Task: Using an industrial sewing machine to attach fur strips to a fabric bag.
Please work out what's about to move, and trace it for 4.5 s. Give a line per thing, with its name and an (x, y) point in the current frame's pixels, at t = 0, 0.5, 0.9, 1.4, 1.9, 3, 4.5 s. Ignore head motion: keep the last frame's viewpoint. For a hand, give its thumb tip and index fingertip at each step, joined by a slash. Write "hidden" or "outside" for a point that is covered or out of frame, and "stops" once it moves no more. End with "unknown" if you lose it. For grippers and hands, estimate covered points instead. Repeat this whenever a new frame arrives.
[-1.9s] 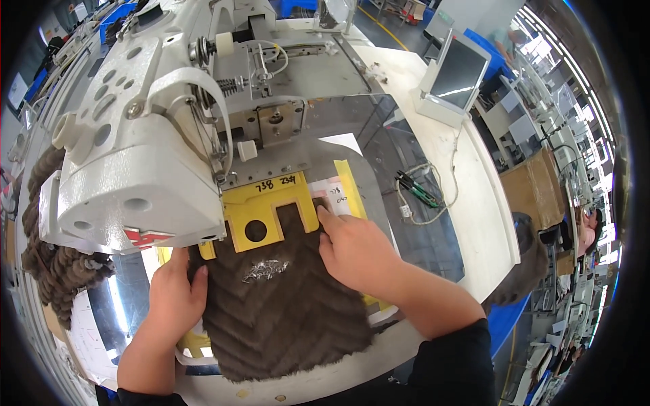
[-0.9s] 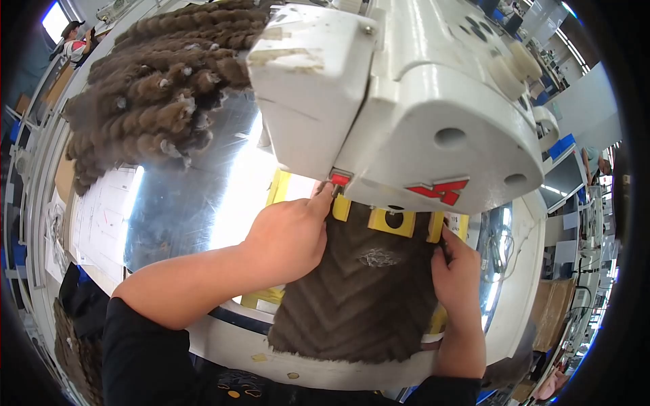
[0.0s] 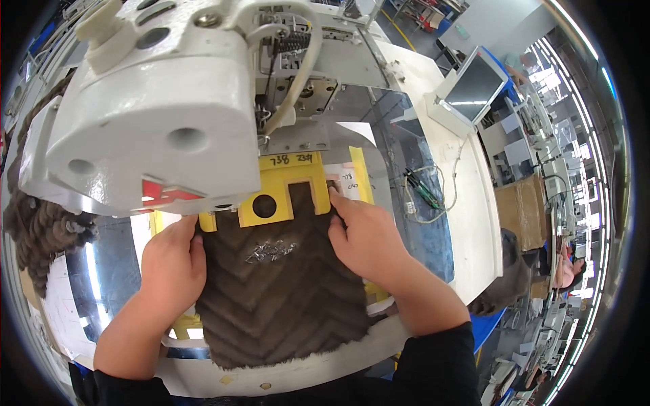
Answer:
brown fur strip: hidden hidden hidden hidden (53, 242) (143, 281) (222, 322)
brown chevron fur bag panel: (279, 289) (279, 288) (283, 284) (290, 276) (276, 254) (279, 299) (279, 299)
left hand: (193, 242)/(194, 218) (195, 240)/(193, 214) (201, 243)/(196, 212) (207, 233)/(200, 211) (71, 215)/(69, 205) (84, 307)/(86, 239) (189, 375)/(172, 310)
right hand: (337, 220)/(333, 193) (339, 216)/(335, 190) (343, 216)/(338, 190) (345, 212)/(338, 183) (342, 207)/(336, 178) (288, 313)/(272, 261) (311, 325)/(305, 297)

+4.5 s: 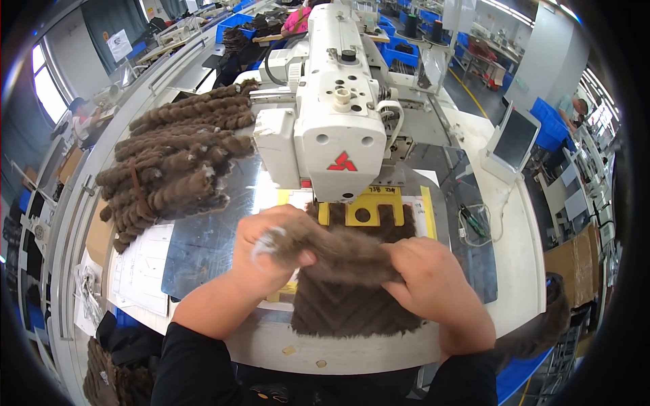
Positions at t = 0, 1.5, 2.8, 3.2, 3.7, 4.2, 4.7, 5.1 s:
brown fur strip: (335, 254) (332, 301) (342, 302) (342, 304) (343, 304) (345, 305) (350, 303) (351, 305)
green thread snips: (472, 221) hidden (389, 253) (388, 254) (389, 253) (388, 258) stops
left hand: (315, 263)/(314, 231) (338, 240)/(344, 229) (342, 256)/(334, 261) (343, 258)/(338, 266) (344, 263)/(346, 264) (350, 270)/(347, 271) (347, 272)/(352, 273) (345, 275)/(352, 276)
right hand: (384, 284)/(385, 257) (475, 206)/(482, 205) (369, 254)/(379, 241) (368, 253)/(379, 248) (371, 255)/(382, 249) (367, 267)/(376, 252) (366, 266)/(372, 259) (366, 271)/(369, 260)

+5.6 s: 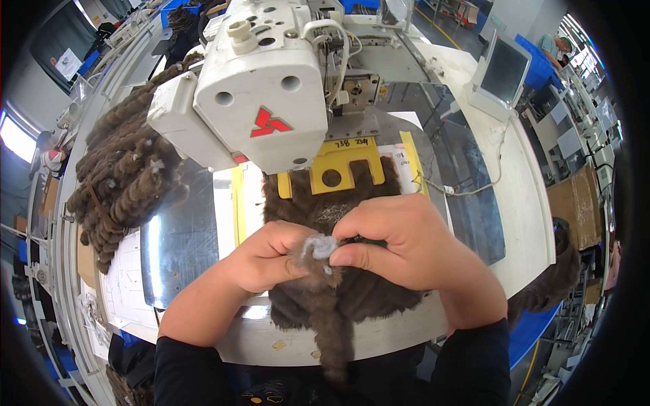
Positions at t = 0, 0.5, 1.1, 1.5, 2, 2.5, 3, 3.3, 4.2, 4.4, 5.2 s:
brown fur strip: (324, 308) (325, 310) (316, 296) (318, 300) (319, 300) (316, 301) (314, 300) (313, 301) (312, 300) (312, 302) (313, 306)
green thread snips: (364, 242) (362, 247) (366, 220) (343, 243) (343, 248) (353, 250) (354, 243) (357, 241) (366, 239) stops
left hand: (310, 270)/(327, 261) (311, 277)/(318, 275) (300, 231)/(299, 214) (282, 241)/(285, 216) (290, 243)/(299, 214) (289, 245)/(294, 216) (284, 244)/(289, 213) (288, 244)/(296, 216) (287, 244)/(296, 223) (297, 252)/(304, 240) (305, 259)/(306, 258)
right hand: (335, 261)/(341, 244) (333, 267)/(340, 249) (351, 241)/(352, 210) (323, 264)/(334, 238) (320, 263)/(335, 245) (323, 258)/(334, 244) (324, 251)/(340, 233) (326, 244)/(338, 233) (332, 249)/(345, 230) (337, 258)/(349, 237) (340, 258)/(350, 242)

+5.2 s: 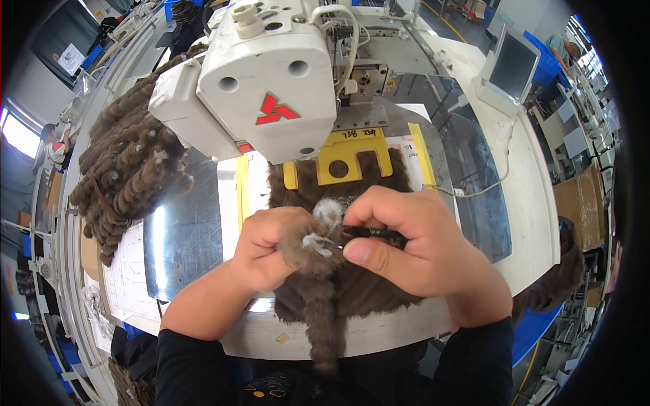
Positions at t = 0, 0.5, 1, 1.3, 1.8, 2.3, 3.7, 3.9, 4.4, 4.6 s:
brown fur strip: (318, 299) (323, 300) (317, 279) (321, 285) (322, 295) (324, 287) (322, 255) stops
green thread snips: (376, 235) (370, 221) (491, 118) (475, 133) (448, 158) stops
left hand: (311, 251)/(312, 250) (316, 254)/(315, 257) (302, 218)/(312, 204) (308, 231)/(320, 213) (329, 242)/(322, 233) (338, 224)/(333, 195) (298, 203)/(306, 190) stops
right hand: (348, 251)/(359, 235) (340, 235)/(336, 229) (481, 120)/(491, 113) (411, 160)/(421, 128) (329, 244)/(335, 219) (345, 192)/(353, 194) (324, 155)/(327, 152) (331, 160)/(334, 158) (328, 158)/(332, 159) (327, 156)/(332, 155)

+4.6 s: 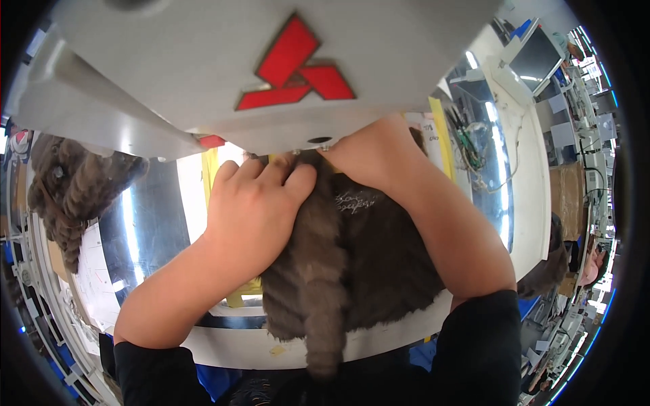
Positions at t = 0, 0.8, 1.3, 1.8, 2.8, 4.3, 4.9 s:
brown fur strip: (320, 264) (319, 266) (317, 262) (321, 262) (342, 262) (332, 257) (315, 262)
left hand: (282, 191)/(292, 180) (288, 193)/(296, 171) (285, 193)/(291, 176) (283, 197)/(297, 164) (303, 250)/(328, 195) (292, 228)/(301, 156) (278, 224)/(286, 155)
right hand: (322, 130)/(327, 127) (341, 177)/(320, 161) (338, 176)/(322, 164) (344, 174)/(330, 162) (357, 156)/(333, 150) (341, 122)/(332, 107) (344, 165)/(317, 157)

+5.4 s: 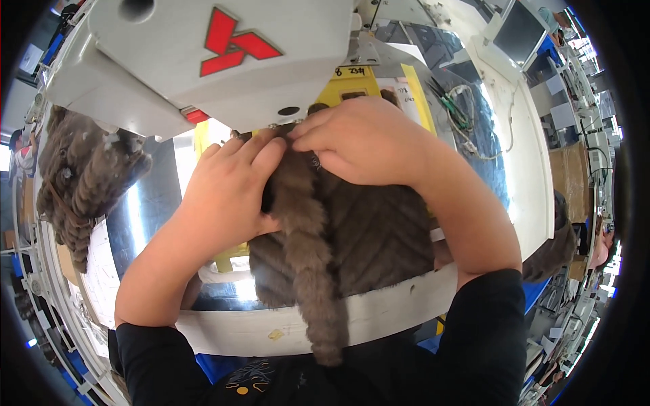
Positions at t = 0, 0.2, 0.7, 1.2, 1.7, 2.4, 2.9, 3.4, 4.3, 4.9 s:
brown fur strip: (307, 246) (305, 245) (310, 246) (300, 247) (315, 269) (150, 318) (208, 338) (256, 291) (261, 291) (256, 315)
left hand: (263, 216)/(277, 145) (265, 220)/(276, 152) (271, 232)/(285, 161) (263, 230)/(277, 159) (301, 282)/(330, 249) (159, 368)/(132, 343) outside (333, 346)/(299, 333) (317, 285)/(313, 282) (301, 315)/(305, 311)
right hand: (324, 153)/(307, 149) (324, 160)/(313, 160) (330, 168)/(334, 168) (322, 167)/(319, 167) (322, 160)/(302, 156) (300, 178)/(289, 173) (238, 358)/(261, 359) (298, 364)/(314, 353) (311, 354)/(308, 337) (344, 350)/(310, 363)

